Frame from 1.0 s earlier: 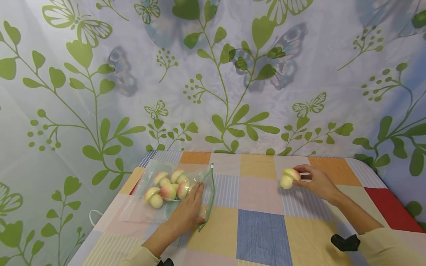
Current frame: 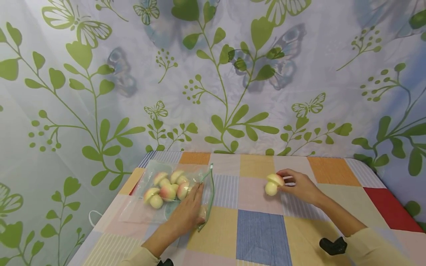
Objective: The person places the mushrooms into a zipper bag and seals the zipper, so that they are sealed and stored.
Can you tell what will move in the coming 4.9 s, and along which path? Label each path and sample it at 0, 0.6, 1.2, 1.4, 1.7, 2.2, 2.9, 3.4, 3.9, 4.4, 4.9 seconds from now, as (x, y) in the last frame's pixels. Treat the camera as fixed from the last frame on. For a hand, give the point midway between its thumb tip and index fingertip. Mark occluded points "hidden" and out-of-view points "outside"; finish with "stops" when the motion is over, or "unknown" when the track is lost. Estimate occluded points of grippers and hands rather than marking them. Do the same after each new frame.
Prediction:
yellow and pink toy mushroom: (274, 184) (261, 186) (247, 187) (243, 187) (236, 188) (223, 186) (207, 188) (204, 189) (194, 188) (189, 189) (189, 190)
right hand: (280, 182) (267, 184) (252, 184) (247, 184) (240, 185) (227, 184) (209, 187) (206, 187) (204, 187) (201, 189) (213, 180)

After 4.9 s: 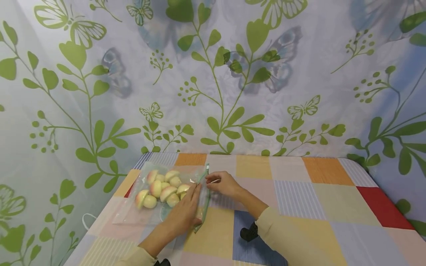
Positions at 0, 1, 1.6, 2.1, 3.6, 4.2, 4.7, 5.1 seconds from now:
left hand: (204, 203) (206, 206) (209, 207) (210, 210) (204, 167) stops
right hand: (209, 182) (214, 180) (212, 177) (211, 180) (209, 179) (211, 177) (211, 169) (209, 167)

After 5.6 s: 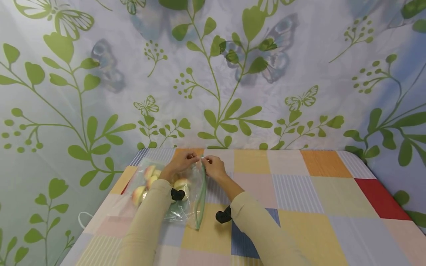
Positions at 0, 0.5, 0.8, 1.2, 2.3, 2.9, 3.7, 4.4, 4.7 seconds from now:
right hand: (204, 160) (205, 163) (205, 165) (206, 168) (206, 175) (206, 178) (206, 182) stops

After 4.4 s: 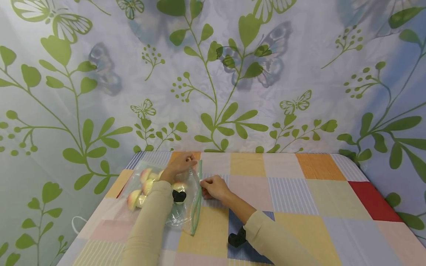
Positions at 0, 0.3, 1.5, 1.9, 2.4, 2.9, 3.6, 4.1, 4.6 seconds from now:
right hand: (202, 185) (202, 185) (203, 193) (202, 194) (202, 198) (202, 201) (201, 206) (201, 208) (200, 211)

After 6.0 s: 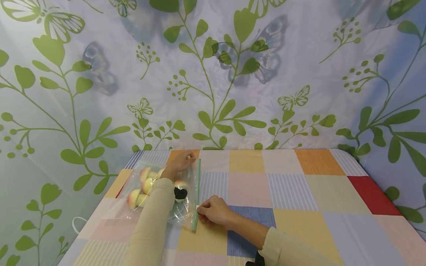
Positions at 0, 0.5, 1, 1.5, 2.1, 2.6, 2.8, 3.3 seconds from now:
right hand: (201, 216) (200, 218) (200, 222) (200, 224) (200, 228) stops

